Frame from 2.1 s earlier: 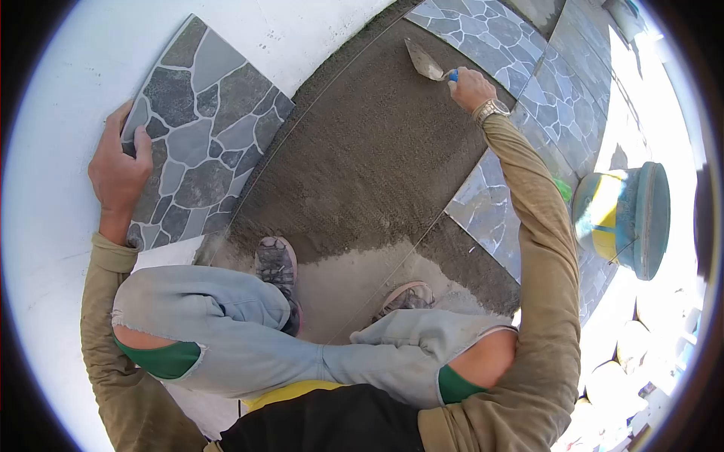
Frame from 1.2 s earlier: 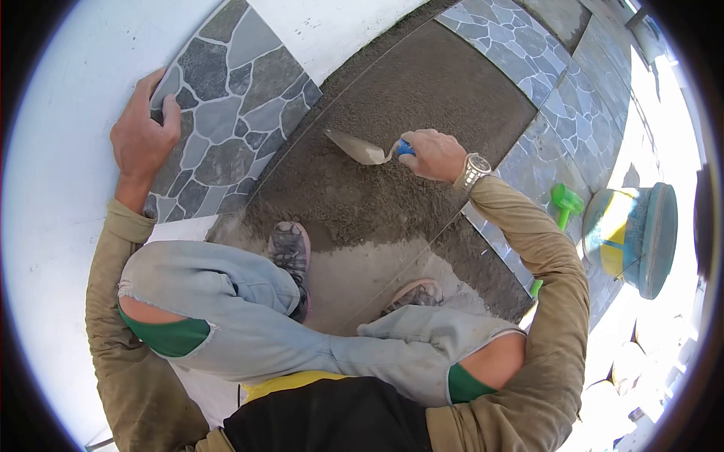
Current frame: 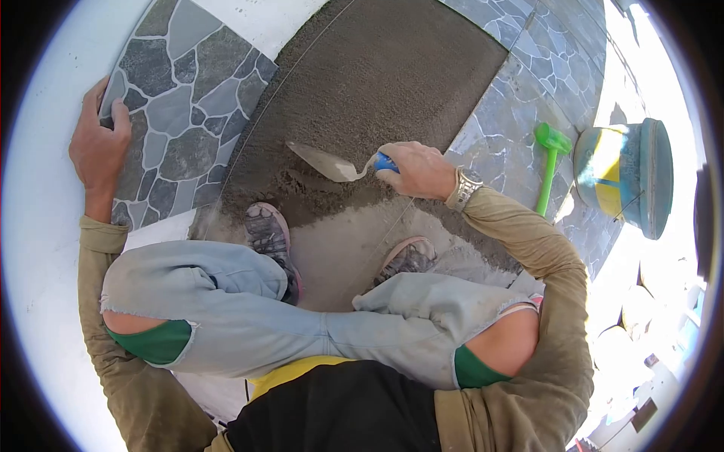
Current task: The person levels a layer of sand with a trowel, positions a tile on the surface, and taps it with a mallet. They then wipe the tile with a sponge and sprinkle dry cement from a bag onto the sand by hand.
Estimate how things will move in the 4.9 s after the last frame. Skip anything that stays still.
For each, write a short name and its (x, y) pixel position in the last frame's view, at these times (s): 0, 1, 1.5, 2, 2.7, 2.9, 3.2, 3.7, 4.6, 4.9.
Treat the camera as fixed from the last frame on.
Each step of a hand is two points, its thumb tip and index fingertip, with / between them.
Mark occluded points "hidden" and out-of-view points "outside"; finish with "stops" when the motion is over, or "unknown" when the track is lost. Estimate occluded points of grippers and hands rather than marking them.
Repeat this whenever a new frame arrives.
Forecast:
steel trowel with blue handle: (342, 168) (451, 116) (450, 51) (395, 79) (358, 104) (333, 98) (339, 132) (395, 157) hidden hidden
grey stone-pattern tile: (184, 113) (189, 114) (185, 110) (179, 115) (174, 125) (173, 128) (173, 122) (180, 115) (190, 102) (177, 109)
left hand: (115, 102)/(109, 76) (112, 101)/(106, 78) (114, 102)/(108, 76) (113, 103)/(107, 78) (112, 103)/(106, 78) (113, 104)/(107, 79) (113, 104)/(108, 78) (113, 102)/(109, 76) (122, 124)/(111, 103) (112, 141)/(106, 131)
right hand: (386, 173)/(389, 161) (475, 140)/(484, 137) (469, 69)/(480, 68) (422, 108)/(431, 101) (374, 138)/(385, 129) (353, 130)/(361, 119) (373, 180)/(377, 168) (419, 205)/(427, 192) (464, 323)/(468, 322) (436, 286)/(443, 286)

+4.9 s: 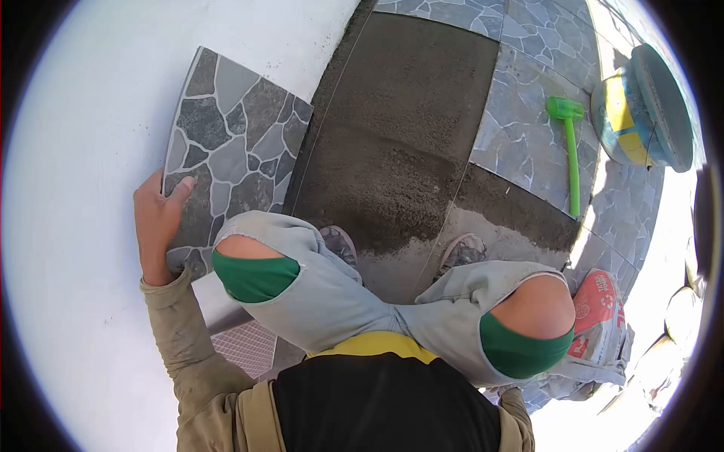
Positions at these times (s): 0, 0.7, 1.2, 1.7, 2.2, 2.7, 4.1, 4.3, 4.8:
grey stone-pattern tile: (235, 153) outside (413, 14) (415, 75) (409, 70) (416, 69) (419, 72) (419, 73) (414, 77)
left hand: (184, 181)/(176, 176) outside (358, 66)/(361, 59) (389, 123)/(395, 121) (383, 107)/(387, 105) (387, 105)/(390, 104) (378, 123)/(391, 101) stops
right hand: (488, 272)/(495, 272) (423, 117)/(396, 112) (511, 83)/(508, 78) (505, 86)/(500, 96) (486, 74)/(486, 81) (483, 68)/(482, 75) (483, 103)/(488, 92) (481, 102)/(486, 92) (484, 101)/(491, 89)

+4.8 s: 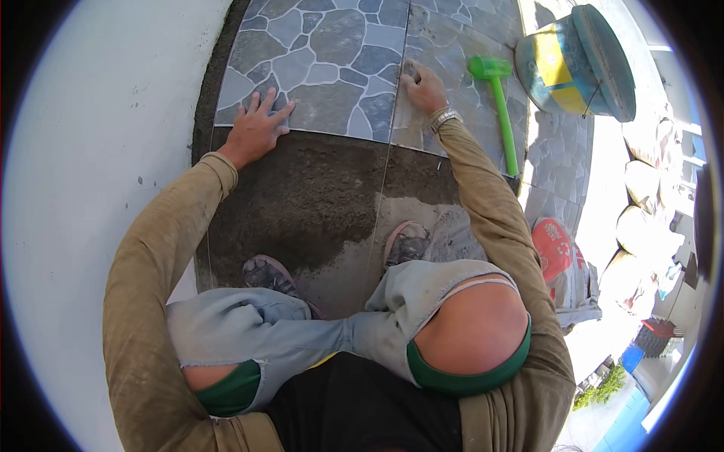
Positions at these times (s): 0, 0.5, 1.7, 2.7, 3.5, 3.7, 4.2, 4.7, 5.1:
grey stone-pattern tile: (313, 68) (304, 65) (314, 58) hidden (318, 54) stops
green mallet: (498, 97) (498, 97) (346, 11) (335, 32) (392, 2) outside (381, 20) (402, 22) (387, 44)
left hand: (284, 129)/(293, 103) (291, 127)/(293, 102) (294, 116)/(295, 57) unknown
right hand: (399, 78)/(405, 62) (392, 78)/(396, 60) (366, 44)/(376, 55) (351, 69)/(360, 71) (396, 42)/(394, 49) (396, 31)/(396, 43) (392, 49)/(397, 61) (410, 58)/(410, 73) (404, 87)/(409, 99)

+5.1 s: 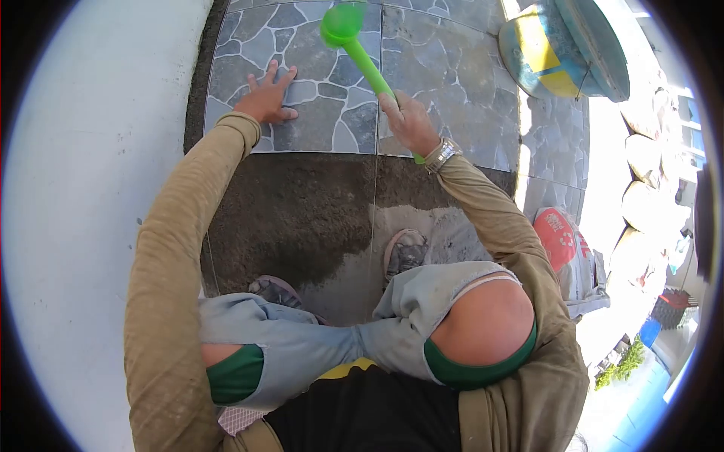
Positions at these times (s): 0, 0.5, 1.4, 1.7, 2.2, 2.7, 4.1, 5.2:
grey stone-pattern tile: (297, 75) (295, 71) (284, 73) (286, 74) (279, 89) (276, 87) (295, 73) (295, 73)
green mallet: (359, 54) (368, 6) outside (365, 11) (348, 45) (308, 74) (464, 58) (464, 59)
left hand: (290, 116)/(294, 68) (290, 116)/(295, 71) (289, 117)/(291, 71) (285, 116)/(286, 70) (285, 150)/(275, 118) (284, 163)/(269, 134) (267, 15)/(242, 8) (262, 166)/(262, 156)
right hand: (382, 97)/(389, 108) (378, 42)/(384, 54) (374, 35)/(379, 52) (381, 39)/(384, 54) (374, 75)/(386, 94) (334, 120)/(352, 120) (467, 97)/(478, 98) (466, 99)/(477, 101)

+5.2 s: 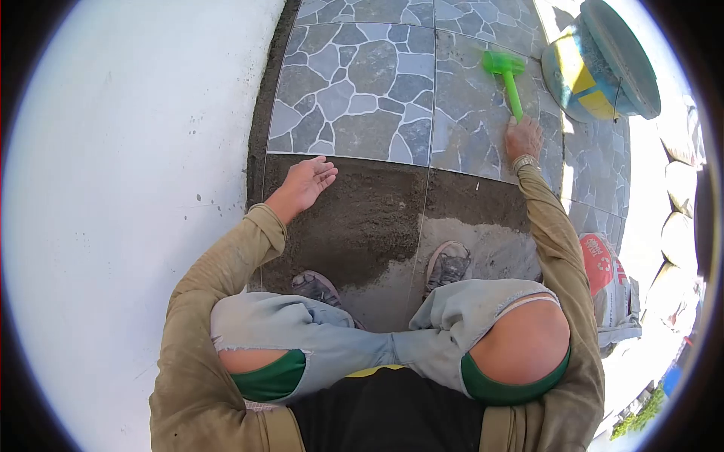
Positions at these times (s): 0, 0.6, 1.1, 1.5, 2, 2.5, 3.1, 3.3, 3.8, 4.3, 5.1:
grey stone-pattern tile: (355, 88) (354, 87) (355, 87) (352, 90) (352, 88) (349, 88) (294, 103) (201, 216) (173, 328) (188, 342) (198, 289)
left hand: (323, 165)/(323, 158) (342, 158)/(344, 156) (343, 160)/(344, 159) (343, 164)/(347, 162) (344, 162)/(348, 159) (338, 139)/(346, 141) (246, 137)/(251, 126) (126, 157)/(136, 138) (145, 354)/(138, 339) (172, 359)/(163, 351) (170, 351)/(159, 352)

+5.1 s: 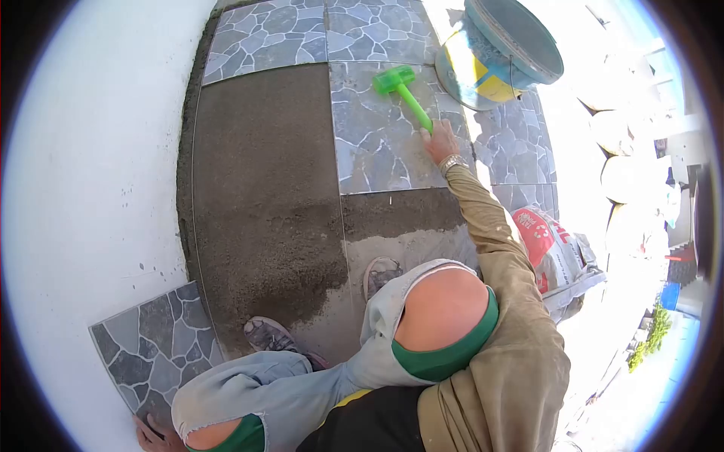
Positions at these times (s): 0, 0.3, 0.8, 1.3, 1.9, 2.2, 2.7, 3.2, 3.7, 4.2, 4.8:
grey stone-pattern tile: (158, 353) (167, 347) (141, 339) stops
green mallet: (406, 95) (442, 116) (530, 158) (526, 156) (528, 155) (521, 176) stops
blue and yellow bucket: (498, 52) (498, 52) (498, 52) (493, 56) (512, 84) (513, 100) stops
blue sponge: hidden hidden hidden hidden hidden hidden hidden (531, 96) (360, 103) (325, 159) (317, 85)
left hand: (147, 413)/(139, 416) (108, 390)/(109, 391) (359, 83)/(385, 59) (532, 74)/(526, 59) (552, 129)/(548, 120) (573, 142)/(551, 137) (492, 148)/(498, 137) (543, 94)/(538, 93) (365, 75)/(376, 79) (341, 158)/(325, 155) (326, 77)/(325, 74)
right hand: (423, 130)/(431, 124) (457, 158)/(466, 153) (516, 182)/(521, 187) (515, 177)/(520, 184) (518, 175)/(521, 182) (518, 177)/(522, 182) (516, 176)/(520, 183) stops

